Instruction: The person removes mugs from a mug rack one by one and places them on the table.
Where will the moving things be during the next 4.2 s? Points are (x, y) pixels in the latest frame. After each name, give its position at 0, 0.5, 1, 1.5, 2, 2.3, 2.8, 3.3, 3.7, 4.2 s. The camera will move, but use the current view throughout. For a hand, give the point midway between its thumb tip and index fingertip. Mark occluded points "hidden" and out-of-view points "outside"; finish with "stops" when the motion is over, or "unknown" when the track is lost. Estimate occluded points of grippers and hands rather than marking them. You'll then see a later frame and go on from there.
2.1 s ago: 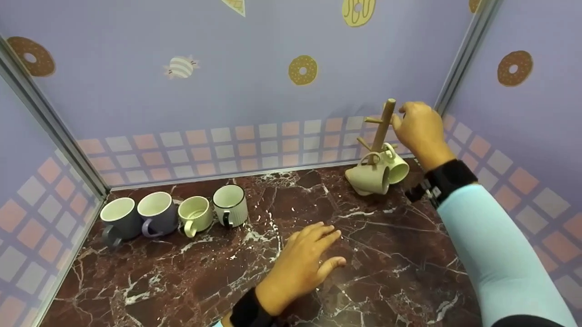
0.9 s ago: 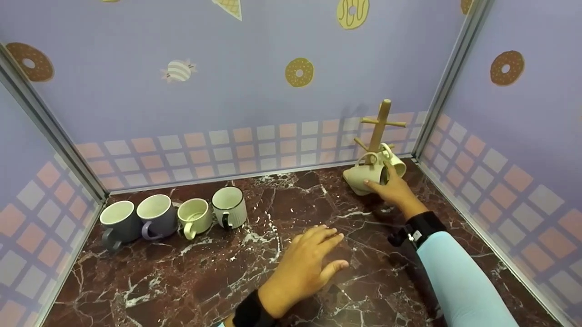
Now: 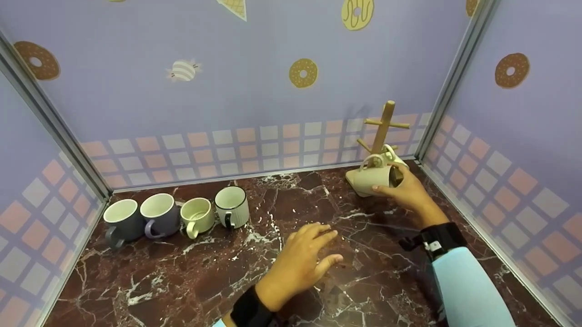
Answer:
taupe mug: (372, 179) (349, 179) (305, 196) (296, 210) (293, 203) (285, 198) (270, 200) (265, 199) stops
left hand: (336, 240) (311, 220) (284, 201) (281, 213) (283, 215) (280, 211) (269, 210) (266, 209) (266, 208) (261, 205)
right hand: (377, 170) (351, 173) (306, 190) (291, 208) (293, 198) (293, 191) (292, 196) stops

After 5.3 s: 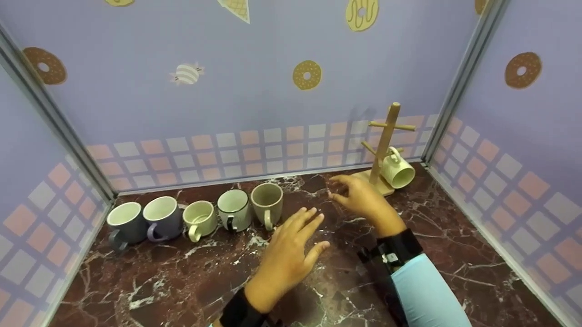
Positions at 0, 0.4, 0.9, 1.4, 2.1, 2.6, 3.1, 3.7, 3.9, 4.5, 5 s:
pale yellow mug with ring handle: (397, 171) (397, 171) (397, 171) (397, 171) (397, 170) (388, 185) (375, 186) stops
left hand: (322, 224) (335, 235) (350, 251) (354, 257) stops
right hand: (326, 185) (349, 172) (387, 132) (394, 109) (388, 107) (392, 109) (386, 109) (385, 109) (387, 109) (395, 127) (384, 166)

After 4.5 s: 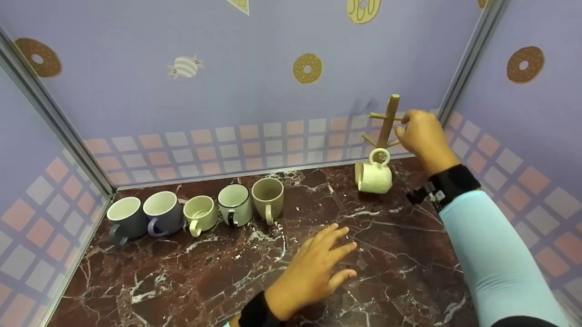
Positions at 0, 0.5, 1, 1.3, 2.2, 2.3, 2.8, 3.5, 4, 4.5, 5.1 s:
pale yellow mug with ring handle: (375, 177) (375, 177) (374, 176) (374, 177) (374, 176) (369, 176) (315, 181) (284, 196) (286, 200) (290, 209) (306, 179)
left hand: (353, 254) (354, 256) (354, 256) (353, 256) (333, 235) (328, 230) (298, 202) (280, 195) (286, 196) (285, 207) (275, 196)
right hand: (397, 122) (384, 161) (372, 176) (373, 176) (373, 177) (367, 178) (317, 184) (288, 199) (317, 180) (322, 209) (327, 188)

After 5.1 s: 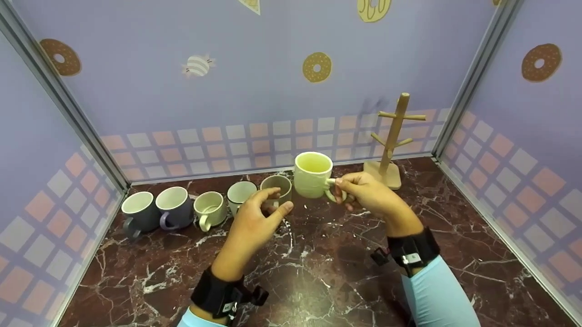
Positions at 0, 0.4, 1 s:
pale yellow mug with ring handle: (314, 175) (316, 183) (306, 193)
right hand: (335, 185) (319, 194) (307, 208)

